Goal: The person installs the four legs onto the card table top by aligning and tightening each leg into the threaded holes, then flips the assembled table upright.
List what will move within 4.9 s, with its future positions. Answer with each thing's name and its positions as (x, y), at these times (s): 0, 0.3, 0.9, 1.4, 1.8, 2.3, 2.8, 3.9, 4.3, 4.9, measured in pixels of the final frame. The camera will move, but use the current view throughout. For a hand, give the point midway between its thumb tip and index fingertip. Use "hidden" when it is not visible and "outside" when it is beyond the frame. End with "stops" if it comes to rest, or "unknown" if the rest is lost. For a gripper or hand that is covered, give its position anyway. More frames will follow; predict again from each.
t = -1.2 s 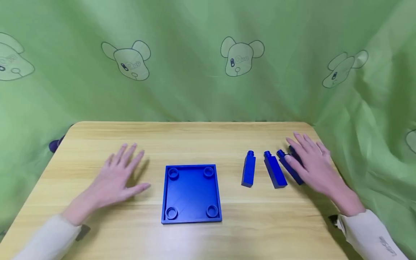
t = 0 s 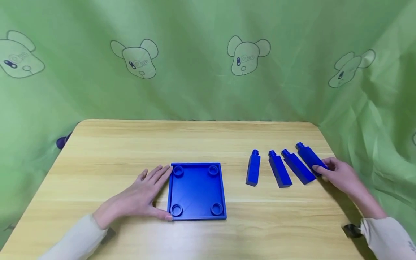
blue table leg: (311, 158) (312, 157) (323, 141) (321, 133) (315, 135) (311, 139) (297, 138) (215, 149) (198, 154) (181, 158)
right hand: (325, 166) (326, 163) (333, 149) (335, 141) (329, 138) (324, 136) (311, 132) (231, 144) (213, 150) (194, 152)

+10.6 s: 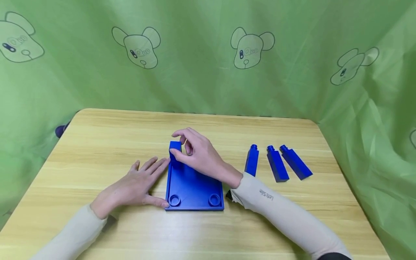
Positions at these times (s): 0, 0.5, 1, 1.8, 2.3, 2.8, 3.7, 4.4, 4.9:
right hand: (183, 144) (186, 146) (203, 141) (264, 137) (289, 144) (311, 155) (313, 167) (313, 172) (322, 164)

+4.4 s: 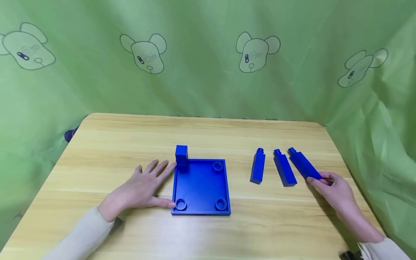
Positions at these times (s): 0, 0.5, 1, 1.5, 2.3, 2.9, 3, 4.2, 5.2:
blue table leg: (305, 165) (310, 162) (321, 160) (308, 153) (263, 145) (242, 148) (238, 149) (224, 157) (226, 157)
right hand: (321, 176) (330, 167) (342, 156) (325, 146) (277, 137) (254, 140) (250, 142) (232, 150) (232, 152)

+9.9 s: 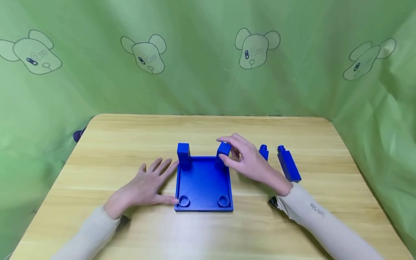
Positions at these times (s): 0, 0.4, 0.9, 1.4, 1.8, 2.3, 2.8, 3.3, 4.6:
blue table leg: (289, 164) (289, 164) (289, 164) (289, 164) (289, 164) (289, 164) (288, 164) (289, 165) (296, 155)
right hand: (227, 149) (231, 151) (231, 150) (232, 149) (249, 149) (287, 154) (300, 162) (301, 173) (319, 152)

